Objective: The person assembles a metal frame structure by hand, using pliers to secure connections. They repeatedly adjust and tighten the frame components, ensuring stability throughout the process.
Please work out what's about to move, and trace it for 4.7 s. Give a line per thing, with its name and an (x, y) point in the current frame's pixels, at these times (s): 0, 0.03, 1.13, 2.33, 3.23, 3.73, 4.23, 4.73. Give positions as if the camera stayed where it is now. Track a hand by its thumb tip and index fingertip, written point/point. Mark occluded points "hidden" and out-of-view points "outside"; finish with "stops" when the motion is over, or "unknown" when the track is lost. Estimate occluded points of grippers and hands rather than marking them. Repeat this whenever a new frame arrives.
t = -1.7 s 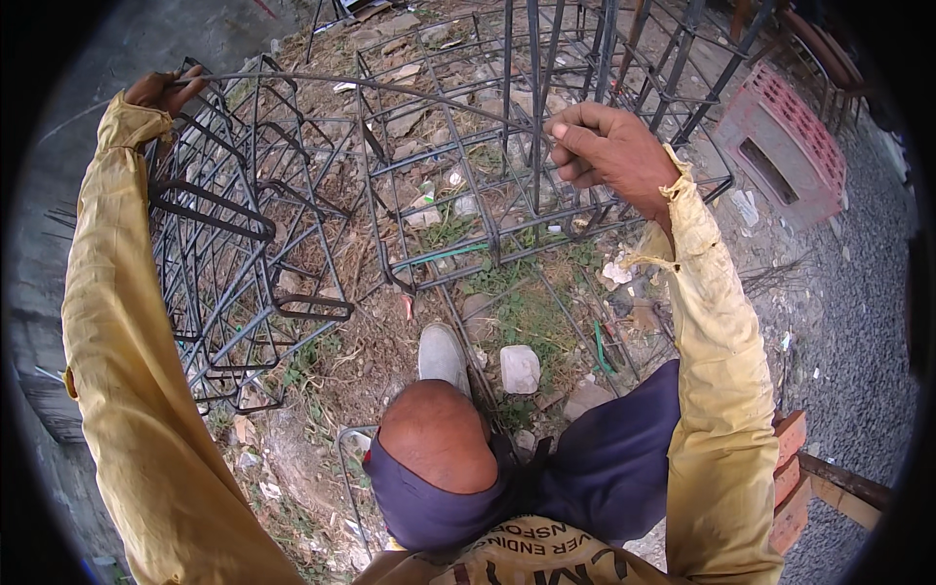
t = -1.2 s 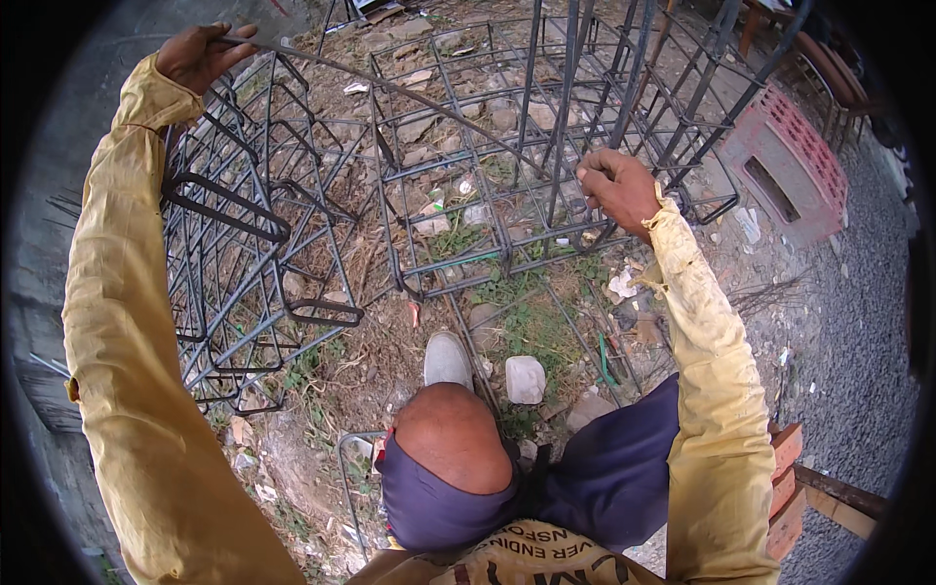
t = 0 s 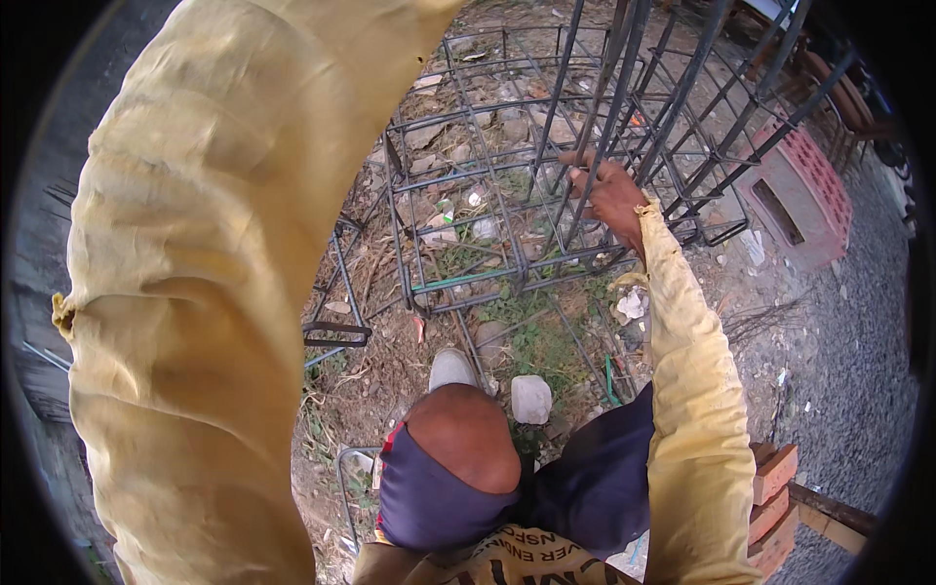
long steel rebar rod: (610, 66) (612, 65) (620, 70) (635, 84) (650, 96) (628, 93) (629, 93) (661, 90)
left hand: outside outside (484, 213)/(473, 223) (468, 226)/(461, 228) (469, 239)/(465, 233) (450, 237)/(456, 239) (451, 230)/(451, 235) (469, 226)/(467, 229)
right hand: (573, 174)/(564, 165) (573, 172)/(565, 167) (585, 109)/(579, 148) (610, 98)/(585, 146) (622, 109)/(598, 159) (613, 108)/(584, 158) (575, 108)/(573, 152) (588, 117)/(587, 157)

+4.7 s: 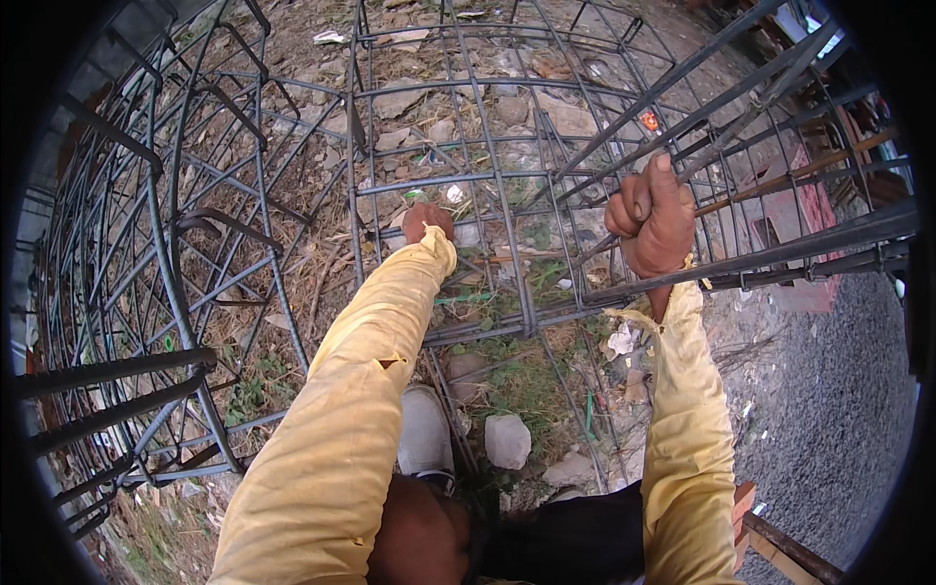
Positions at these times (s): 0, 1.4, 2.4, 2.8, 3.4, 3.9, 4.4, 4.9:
long steel rebar rod: (731, 129) (708, 116) (730, 154) (710, 119) (691, 111) (680, 111) (683, 100) (698, 119)
left hand: (441, 222)/(437, 225) (420, 242)/(421, 241) (423, 239)/(428, 236) (432, 237)/(432, 234) (422, 231)/(427, 232) (439, 229)/(441, 231) (412, 229)/(405, 227) (468, 245)/(462, 237)
right hand: (665, 155)/(648, 207) (653, 130)/(636, 176) (651, 159)/(638, 205) (652, 130)/(631, 168) (615, 115)/(623, 97) (619, 135)/(633, 117) (613, 121)/(621, 104) (626, 128)/(634, 115)

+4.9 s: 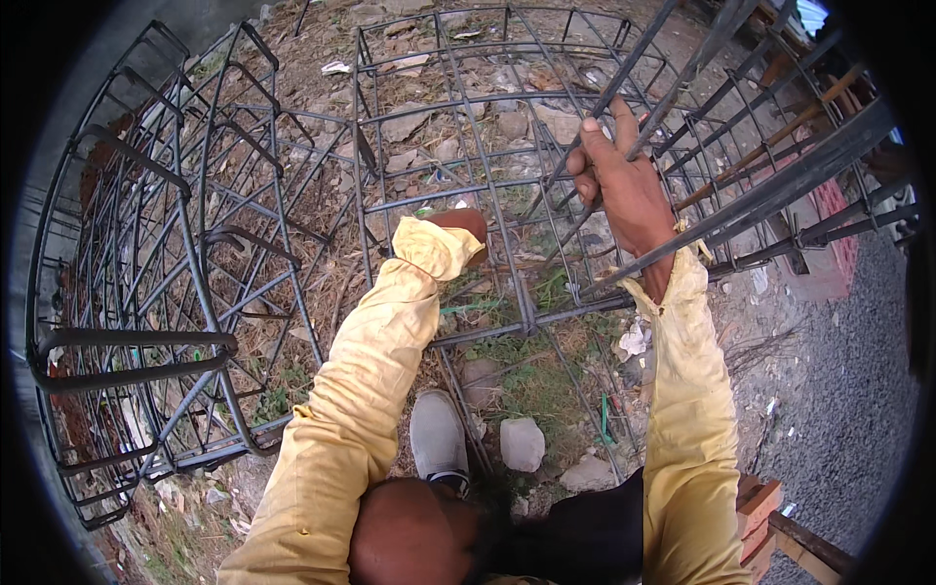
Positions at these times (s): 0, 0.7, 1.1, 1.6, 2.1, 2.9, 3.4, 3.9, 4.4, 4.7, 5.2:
long steel rebar rod: (665, 105) (635, 124) (605, 150) (605, 119) (615, 118) (637, 100) (636, 85) (614, 89) (635, 99) (640, 104) (633, 125)
orange-handled pliers: hidden hidden (690, 418) (690, 418) (691, 417) (688, 372) stops
thin tie wire strand: hidden hidden hidden hidden hidden (769, 383) (839, 428) (794, 479) (584, 330) (561, 302) (553, 310)
left hand: (474, 254)/(469, 247) (611, 217)/(603, 216) (612, 213)/(599, 216) (613, 207)/(598, 218) (615, 207)/(590, 224) (601, 199)/(575, 212) (595, 200)/(578, 208) (605, 210)/(601, 211) (602, 212)/(588, 217) (603, 207)/(584, 218) (596, 214)/(583, 219)
right hand: (591, 126)/(608, 113) (578, 138)/(613, 118) (715, 211)/(641, 188) (707, 393)/(711, 378) (662, 391)/(660, 384) (790, 404)/(790, 388) unknown

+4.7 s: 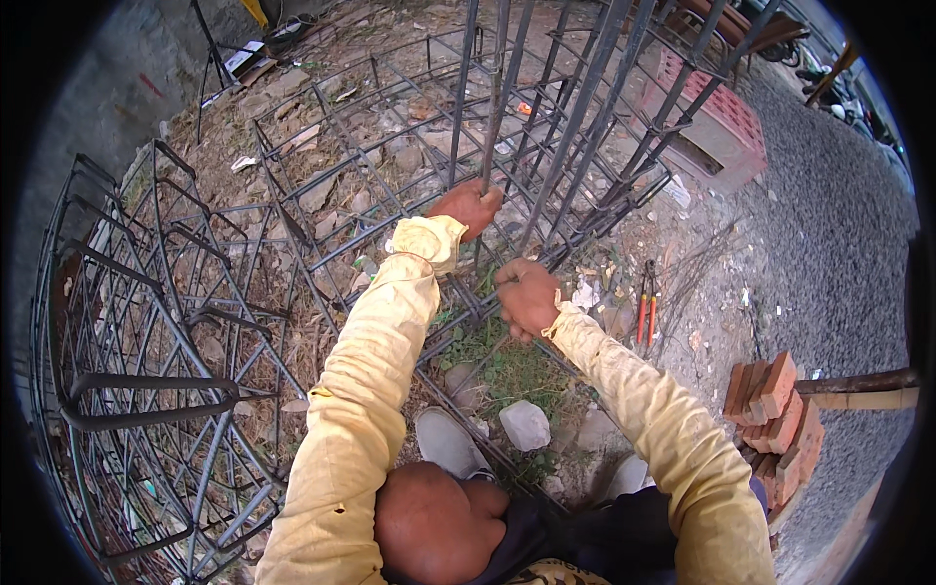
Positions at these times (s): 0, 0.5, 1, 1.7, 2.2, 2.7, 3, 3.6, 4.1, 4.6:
long steel rebar rod: (496, 95) (495, 114) (482, 100) (476, 100) (478, 102) (484, 103) (484, 109) (491, 113) stops
thin tie wire strand: (494, 281) (492, 291) (452, 283) (449, 265) (466, 258) (476, 250) (475, 248) (484, 258) (486, 265) (480, 251)
left hand: (498, 191)/(488, 208) (495, 199)/(487, 209) (498, 196)/(477, 225) (486, 204)/(472, 204) (490, 211)/(478, 206) (491, 210)/(486, 218) (497, 212)/(492, 233) (486, 214)/(478, 235) (492, 213)/(481, 235) (493, 212)/(466, 227)
right hand: (504, 293)/(499, 281) (505, 297)/(498, 296) (477, 268)/(467, 265) (463, 259)/(465, 249) (460, 263)/(455, 247) (468, 264)/(471, 257) (465, 266)/(468, 257) (486, 303)/(494, 276) (491, 301)/(497, 294) (478, 284)/(484, 277)

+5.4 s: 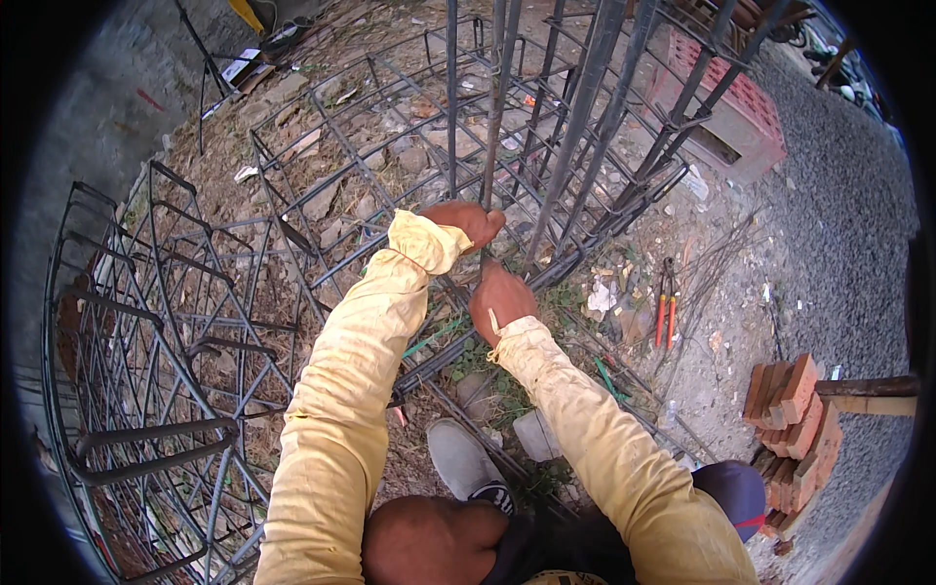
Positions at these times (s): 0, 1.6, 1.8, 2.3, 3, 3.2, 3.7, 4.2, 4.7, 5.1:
long steel rebar rod: (497, 117) (503, 108) (502, 109) (505, 107) (503, 110) (501, 113) (510, 123) (508, 124) (518, 133) (517, 135)
left hand: (499, 220)/(474, 234) (495, 219)/(485, 233) (495, 220)/(484, 232) (502, 217)/(481, 236) (490, 238)/(491, 234) (479, 253)/(491, 242) (487, 253)/(489, 243) (491, 245)/(488, 235) (489, 244)/(488, 230) (488, 244)/(488, 227)
right hand: (482, 291)/(490, 280) (469, 276)/(495, 251) (475, 274)/(493, 258) (474, 263)/(483, 256) (487, 263)/(499, 261) (485, 266)/(501, 261) (487, 277)/(510, 239) (479, 277)/(497, 250) (472, 268)/(489, 248) (470, 270)/(488, 233)

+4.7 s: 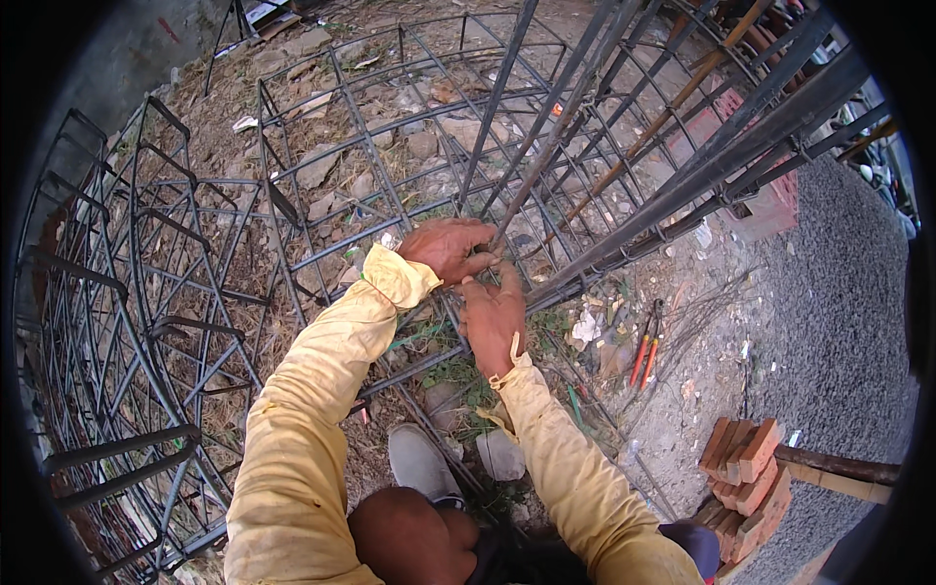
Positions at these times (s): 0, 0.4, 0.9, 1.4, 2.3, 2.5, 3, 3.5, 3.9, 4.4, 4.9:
long steel rebar rod: (548, 149) (547, 150) (546, 143) (531, 135) (449, 101) (418, 92) (408, 100) (364, 101) (407, 111) (424, 97) (402, 76)
thin tie wire strand: (491, 266) (492, 264) (487, 259) (482, 253) (456, 272) (431, 272) (426, 280) (395, 287) (428, 311) (434, 272) (414, 294)
left hand: (491, 259)/(493, 243) (490, 259)/(493, 240) (473, 252)/(492, 234) (470, 244)/(475, 233) (454, 259)/(459, 255) (420, 260)/(431, 253) (442, 265)/(437, 257) (411, 263)/(394, 263) (436, 278)/(430, 268) (405, 250)/(401, 235) (418, 269)/(420, 258)
right hand: (470, 282)/(490, 262) (467, 284)/(492, 247) (464, 285)/(484, 250) (461, 285)/(488, 249) (457, 292)/(456, 269) (443, 303)/(441, 274) (439, 321)/(439, 289) (418, 322)/(425, 284) (426, 340)/(420, 330) (460, 328)/(461, 288) (431, 348)/(427, 317)

